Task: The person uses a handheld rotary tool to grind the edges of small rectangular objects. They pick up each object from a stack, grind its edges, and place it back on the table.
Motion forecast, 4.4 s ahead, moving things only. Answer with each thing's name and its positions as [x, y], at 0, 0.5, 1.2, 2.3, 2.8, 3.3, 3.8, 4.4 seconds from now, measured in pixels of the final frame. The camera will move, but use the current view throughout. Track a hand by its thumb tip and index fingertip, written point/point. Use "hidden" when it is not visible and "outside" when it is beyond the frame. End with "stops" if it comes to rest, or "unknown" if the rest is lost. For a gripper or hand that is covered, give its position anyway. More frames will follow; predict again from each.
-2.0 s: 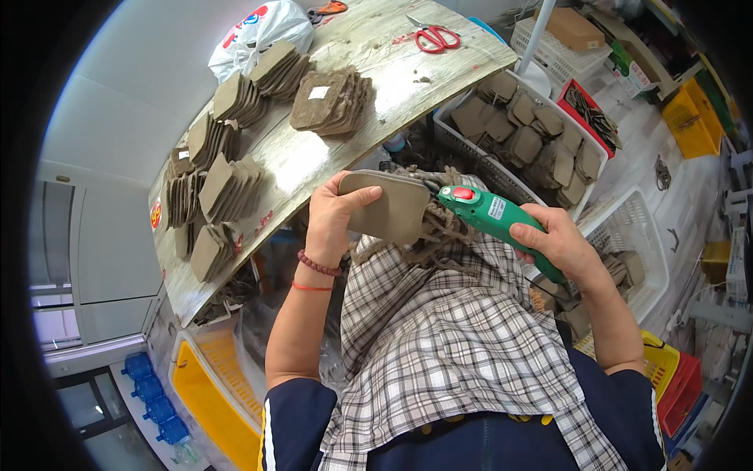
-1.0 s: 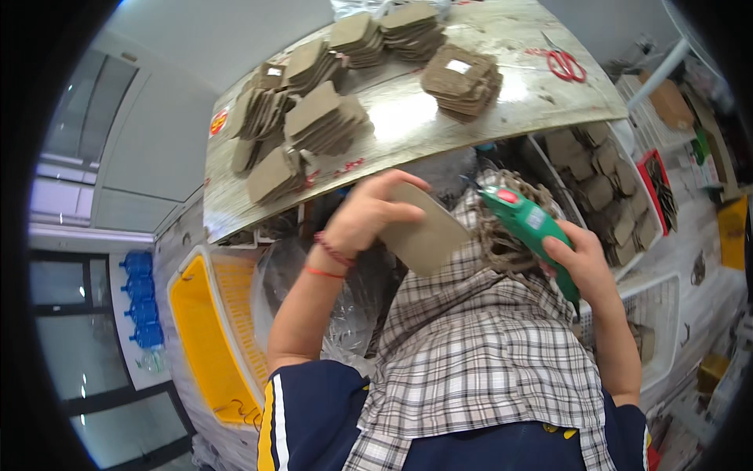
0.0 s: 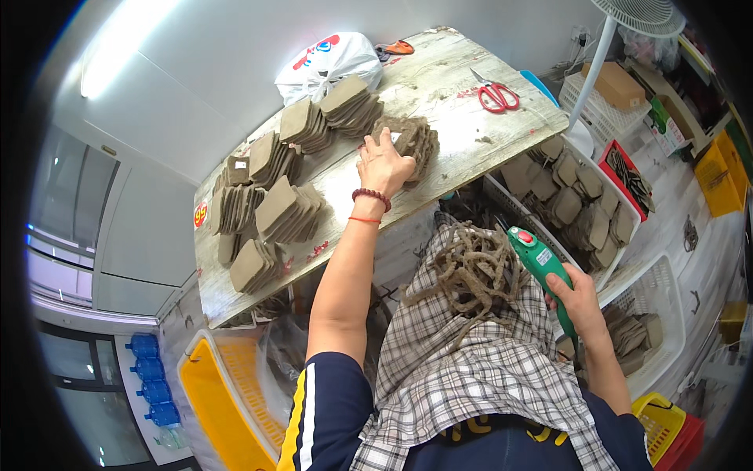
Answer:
green electric cutter: [542, 266] [531, 244] [547, 248] [557, 271] [545, 267] [542, 272] [537, 278] [511, 266]
brown fabric pad: [395, 139] [403, 149] [469, 178] [477, 240] [478, 261] [444, 252] [450, 265] [463, 283]
left hand: [402, 157]/[384, 133] [401, 162]/[390, 145] [467, 191]/[457, 172] [462, 243]/[469, 213] [469, 264]/[477, 236] [433, 239]/[427, 228] [442, 249]/[441, 237] [457, 264]/[457, 207]
right hand: [550, 274]/[548, 278] [536, 259]/[532, 256] [550, 263]/[546, 260] [563, 293]/[568, 272] [551, 280]/[548, 281] [552, 284]/[544, 286] [547, 296]/[543, 284] [525, 284]/[522, 273]

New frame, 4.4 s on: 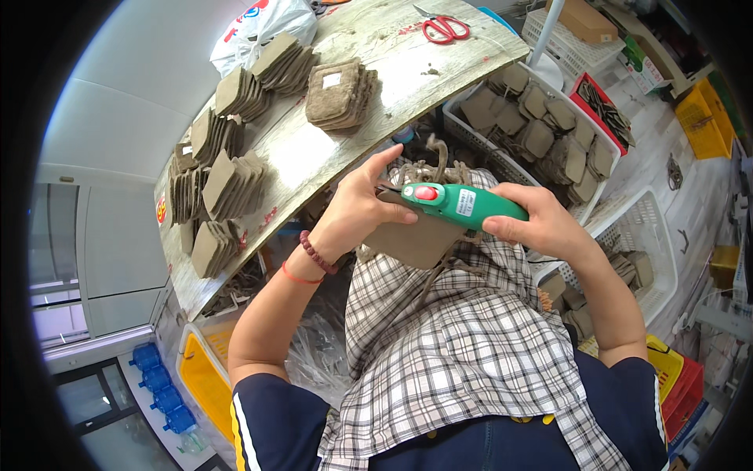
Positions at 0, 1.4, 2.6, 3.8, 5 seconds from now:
green electric cutter: [468, 206] [416, 204] [496, 190] [503, 158] [498, 197]
brown fabric pad: [414, 232] [306, 239] [203, 248] stops
brown fabric pad: [333, 91] [333, 91] [307, 70] [415, 123] [424, 202]
left hand: [407, 211]/[399, 147] [280, 229]/[262, 200] [305, 94]/[303, 93] [424, 144]/[412, 124] [412, 214]/[417, 177]
right hand: [486, 227]/[484, 213] [426, 216]/[431, 209] [502, 204]/[503, 202] [509, 177]/[507, 180] [508, 216]/[509, 210]

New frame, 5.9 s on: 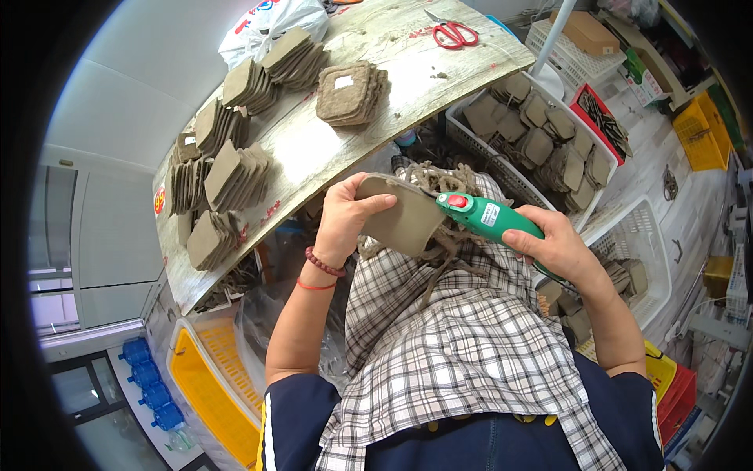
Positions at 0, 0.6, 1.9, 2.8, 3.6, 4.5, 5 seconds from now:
green electric cutter: [494, 220] [446, 207] [453, 211] [503, 206] [500, 189] [528, 172] [525, 206]
brown fabric pad: [400, 215] [396, 248] [252, 233] [202, 239] stops
brown fabric pad: [344, 91] [344, 91] [344, 91] [341, 82] [387, 101] [440, 149] [432, 175]
left hand: [393, 199]/[391, 185] [393, 224]/[390, 192] [219, 236]/[225, 232] [356, 102]/[335, 85] [383, 118]/[374, 104] [437, 163]/[435, 144] [416, 183]/[419, 157]
right hand: [504, 236]/[506, 232] [454, 217]/[457, 222] [461, 224]/[464, 219] [509, 218]/[510, 219] [503, 207]/[502, 202] [536, 190]/[530, 191] [533, 228]/[535, 213]

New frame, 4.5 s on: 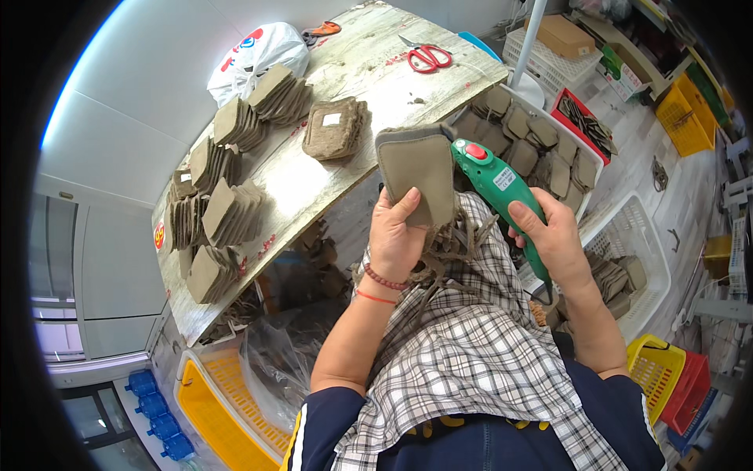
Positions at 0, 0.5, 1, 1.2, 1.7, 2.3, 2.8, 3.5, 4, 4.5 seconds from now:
green electric cutter: [504, 188] [505, 222] [492, 222] [490, 228] [474, 242] [421, 248] [479, 222] [477, 208] [478, 198] [490, 188]
brown fabric pad: [416, 177] [412, 201] [410, 229] [387, 227] [386, 247] [379, 288] [200, 263] [195, 274] stops
brown fabric pad: [331, 127] [331, 127] [331, 127] [331, 127] [331, 127] [331, 127] [331, 127] [308, 105] [363, 126] [404, 142]
left hand: [416, 190]/[413, 171] [399, 210]/[400, 184] [398, 227]/[395, 205] [376, 216]/[370, 203] [378, 230]/[374, 218] [372, 269]/[368, 222] [184, 259]/[169, 254] [309, 134]/[307, 120] [369, 142]/[356, 127] [412, 161]/[403, 142]
right hand: [511, 206]/[508, 207] [513, 242]/[516, 227] [501, 235]/[500, 237] [501, 241]/[500, 243] [484, 256]/[486, 252] [435, 259]/[439, 255] [487, 230]/[489, 234] [484, 220]/[485, 224] [482, 216]/[482, 211] [494, 205]/[493, 207]

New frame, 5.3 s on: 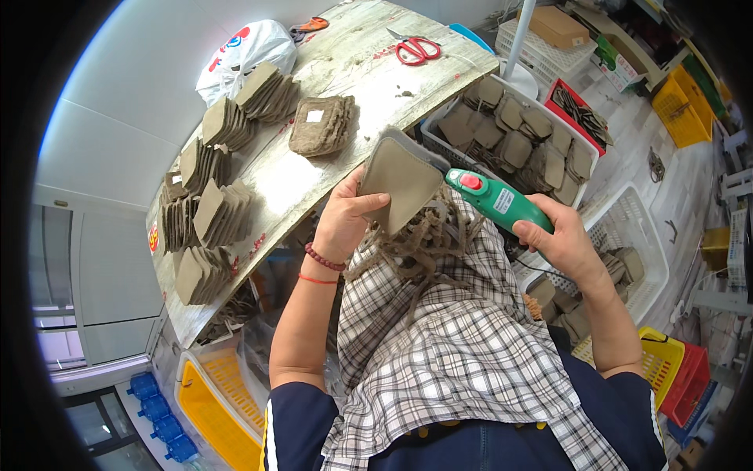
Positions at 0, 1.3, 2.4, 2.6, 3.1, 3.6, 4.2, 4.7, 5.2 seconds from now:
green electric cutter: [504, 205] [482, 225] [475, 196] [486, 196] [486, 207] [466, 185] [486, 183] [500, 176] [506, 204]
brown fabric pad: [401, 183] [369, 218] [279, 201] [275, 180] stops
brown fabric pad: [315, 125] [315, 125] [315, 125] [315, 125] [315, 119] [335, 115] [393, 126] [416, 163] [410, 179]
left hand: [387, 196]/[388, 161] [356, 203]/[358, 197] [281, 208]/[268, 199] [295, 200]/[255, 198] [325, 136]/[307, 123] [334, 129]/[324, 118] [394, 145]/[385, 127] [412, 176]/[411, 156] [395, 188]/[398, 158]
right hand: [514, 226]/[514, 210] [494, 237]/[490, 237] [483, 205]/[481, 211] [497, 205]/[495, 213] [495, 216]/[492, 221] [473, 202]/[473, 201] [491, 200]/[489, 201] [509, 190]/[504, 195] [515, 225]/[517, 209]

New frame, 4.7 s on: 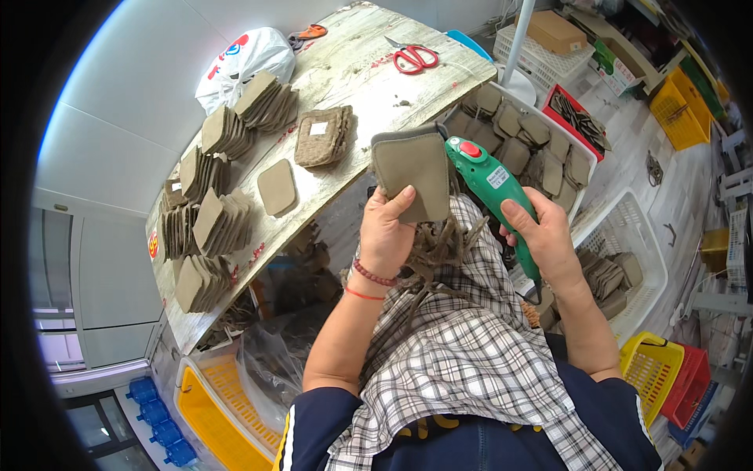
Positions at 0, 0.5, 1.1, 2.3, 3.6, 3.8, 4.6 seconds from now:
green electric cutter: [497, 187] [502, 214] [489, 217] [452, 230] [464, 198] [463, 197] [483, 190]
brown fabric pad: [413, 174] [408, 191] [413, 224] [404, 258] [261, 175] stops
brown fabric pad: [319, 137] [319, 137] [319, 137] [319, 137] [282, 125] [335, 130] [402, 152]
left hand: [410, 188]/[409, 166] [393, 199]/[395, 169] [396, 224]/[403, 197] [403, 236]/[402, 222] [293, 137]/[283, 124] [334, 145]/[323, 131] [404, 170]/[396, 152]
right hand: [505, 202]/[500, 205] [511, 236]/[513, 219] [499, 229]/[497, 233] [463, 240]/[464, 240] [472, 212]/[471, 215] [469, 212]/[470, 214] [488, 206]/[487, 210]

